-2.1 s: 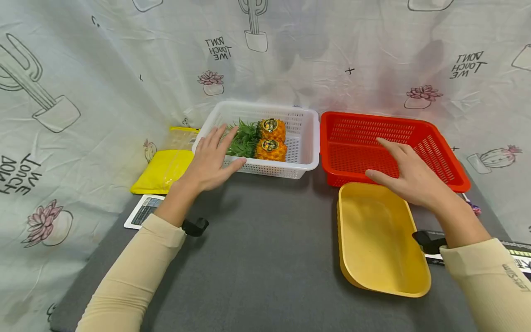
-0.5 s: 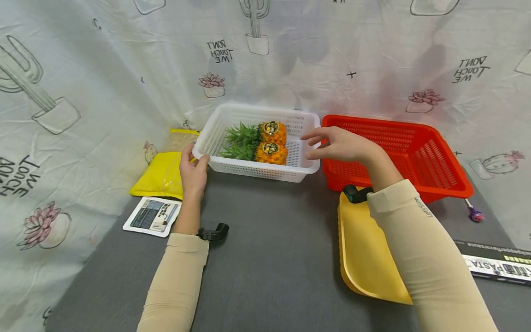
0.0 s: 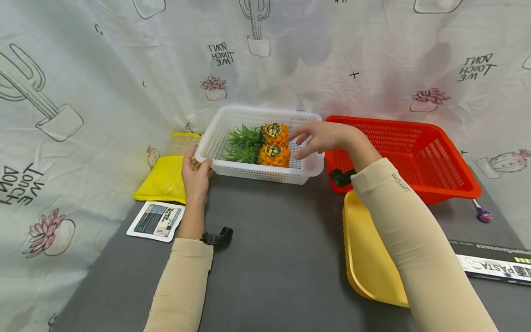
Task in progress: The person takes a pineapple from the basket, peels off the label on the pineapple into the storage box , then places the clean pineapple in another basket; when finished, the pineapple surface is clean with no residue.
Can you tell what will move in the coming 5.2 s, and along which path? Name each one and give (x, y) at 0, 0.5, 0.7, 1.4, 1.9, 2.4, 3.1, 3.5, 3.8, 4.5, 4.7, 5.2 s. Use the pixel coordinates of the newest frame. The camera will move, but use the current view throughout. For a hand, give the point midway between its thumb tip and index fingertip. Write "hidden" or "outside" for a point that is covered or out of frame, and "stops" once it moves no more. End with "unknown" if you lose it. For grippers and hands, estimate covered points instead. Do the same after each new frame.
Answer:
pineapple with green crown: (270, 156) (270, 156) (270, 156) (270, 156) (269, 156) (269, 156) (269, 153) (271, 154) (271, 150) (276, 142) (275, 143) (281, 153)
round black and yellow label: (273, 150) (273, 150) (273, 150) (273, 150) (272, 150) (273, 149) (269, 144) (272, 144) (273, 138) (281, 128) (281, 129) (290, 139)
right hand: (289, 150) (277, 149) (272, 149) (271, 154) (272, 155) (273, 155) (275, 149) (278, 149) (279, 143) (286, 132) (286, 134) (294, 143)

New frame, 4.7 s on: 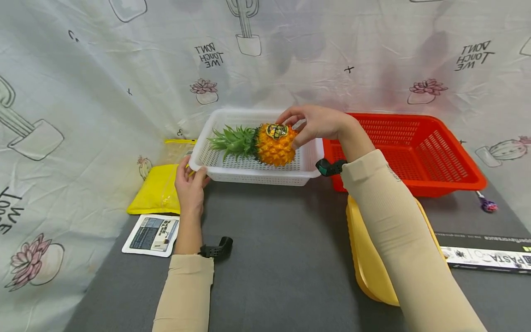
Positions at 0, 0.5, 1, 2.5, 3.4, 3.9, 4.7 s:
pineapple with green crown: (271, 146) (279, 156) (285, 173) (303, 220) (305, 221) stops
round black and yellow label: (277, 131) (287, 141) (294, 158) (308, 206) (313, 206) stops
left hand: (193, 160) (193, 160) (194, 161) (188, 160) (276, 179) (301, 211) (302, 216)
right hand: (282, 135) (291, 145) (298, 163) (314, 210) (316, 212) (315, 212) (315, 200)

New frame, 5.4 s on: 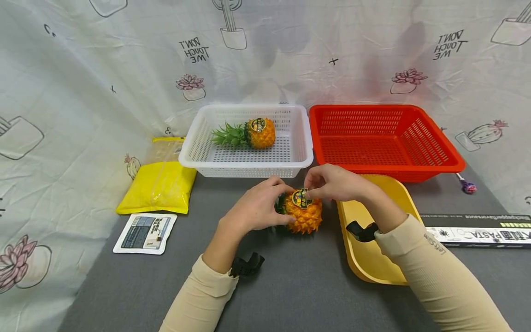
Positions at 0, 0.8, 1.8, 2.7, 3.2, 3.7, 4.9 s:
round black and yellow label: (302, 198) (303, 198) (303, 197) (310, 195) (324, 195) (339, 195) (360, 206)
right hand: (306, 196) (307, 193) (305, 190) (313, 186) (324, 185) (337, 185) (358, 197)

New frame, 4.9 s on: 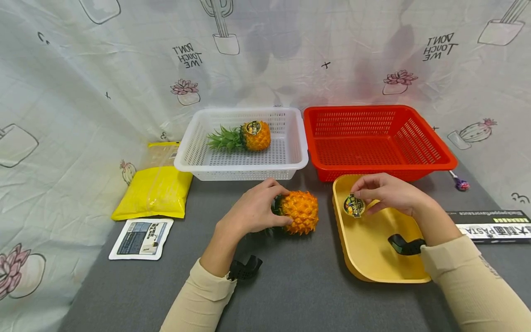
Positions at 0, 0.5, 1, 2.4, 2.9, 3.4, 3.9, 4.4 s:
round black and yellow label: (354, 206) (351, 208) (350, 210) (346, 213) stops
right hand: (352, 197) (351, 200) (350, 203) (330, 190) (312, 190) (297, 201) (295, 205) (292, 206)

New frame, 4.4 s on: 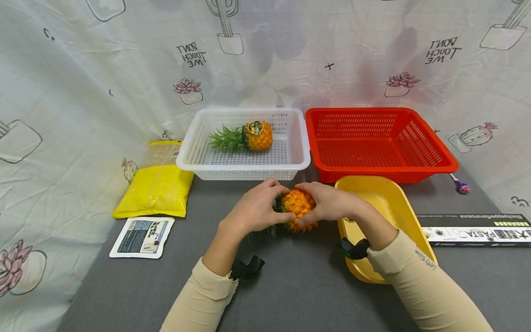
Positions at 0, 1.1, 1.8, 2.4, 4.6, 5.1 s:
pineapple with green crown: (295, 209) (310, 203) (344, 164) (385, 131) (370, 136) (370, 134)
left hand: (290, 206) (236, 167) stops
right hand: (294, 206) (309, 200) (349, 160) (387, 123) (378, 133) (380, 131)

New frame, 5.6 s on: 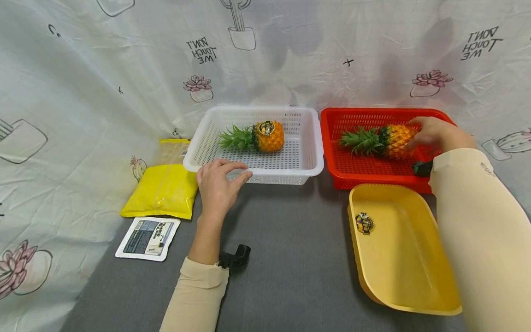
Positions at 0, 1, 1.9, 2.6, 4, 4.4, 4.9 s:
right hand: (407, 136) (399, 122) (359, 119) (328, 114) (281, 124) (278, 126) (274, 130)

